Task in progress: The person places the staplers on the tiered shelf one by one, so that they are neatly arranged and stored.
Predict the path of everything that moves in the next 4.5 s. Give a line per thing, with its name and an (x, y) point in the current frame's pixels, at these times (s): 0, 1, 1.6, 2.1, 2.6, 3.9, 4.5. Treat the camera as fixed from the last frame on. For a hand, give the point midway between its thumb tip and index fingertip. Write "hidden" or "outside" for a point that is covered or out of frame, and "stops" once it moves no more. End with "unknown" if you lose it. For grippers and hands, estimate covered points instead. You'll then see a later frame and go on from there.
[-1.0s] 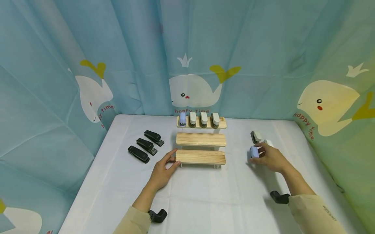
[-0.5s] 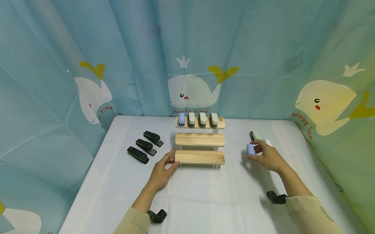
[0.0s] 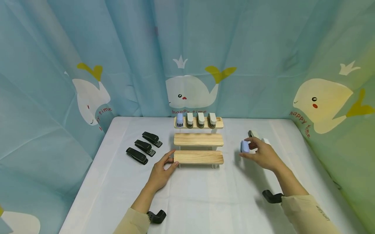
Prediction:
light blue mini stapler: (245, 147) (234, 142) (227, 140) (221, 139) (217, 138) (203, 138) (197, 139)
right hand: (250, 147) (239, 143) (232, 141) (226, 140) (221, 139) (208, 139) (202, 139)

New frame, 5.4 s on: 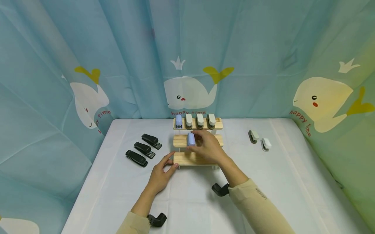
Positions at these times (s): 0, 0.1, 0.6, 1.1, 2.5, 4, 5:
right hand: (196, 140) (195, 139) (194, 139) (194, 138) (196, 138) (211, 141) (229, 137)

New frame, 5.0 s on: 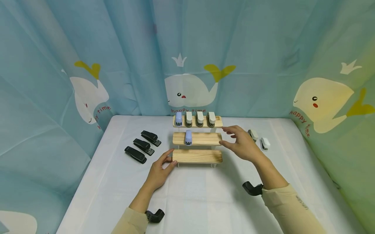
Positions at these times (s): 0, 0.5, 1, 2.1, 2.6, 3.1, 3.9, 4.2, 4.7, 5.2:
right hand: (228, 135) (236, 135) (242, 133) (254, 133) (258, 133) stops

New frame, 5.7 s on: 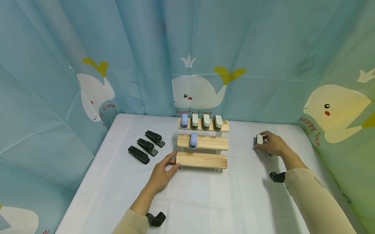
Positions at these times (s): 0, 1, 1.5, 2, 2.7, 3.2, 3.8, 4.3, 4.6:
pale grey-green mini stapler: (259, 140) (253, 139) (249, 141) (245, 141) (239, 142) (235, 143) (230, 143) (225, 143) (221, 143)
right hand: (265, 140) (259, 140) (254, 141) (250, 141) (245, 143) (241, 143) (236, 143) (231, 144) (227, 144)

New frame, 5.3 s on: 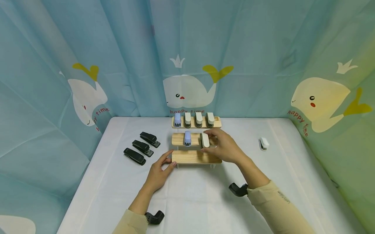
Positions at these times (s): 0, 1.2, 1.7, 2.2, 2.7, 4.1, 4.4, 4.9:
right hand: (210, 141) (204, 138) (205, 137) (206, 136) (206, 136) (227, 136) (234, 136) (244, 136)

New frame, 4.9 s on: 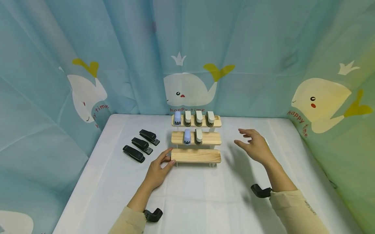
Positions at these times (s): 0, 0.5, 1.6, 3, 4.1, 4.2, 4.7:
right hand: (244, 135) (251, 136) (264, 137) (271, 142) stops

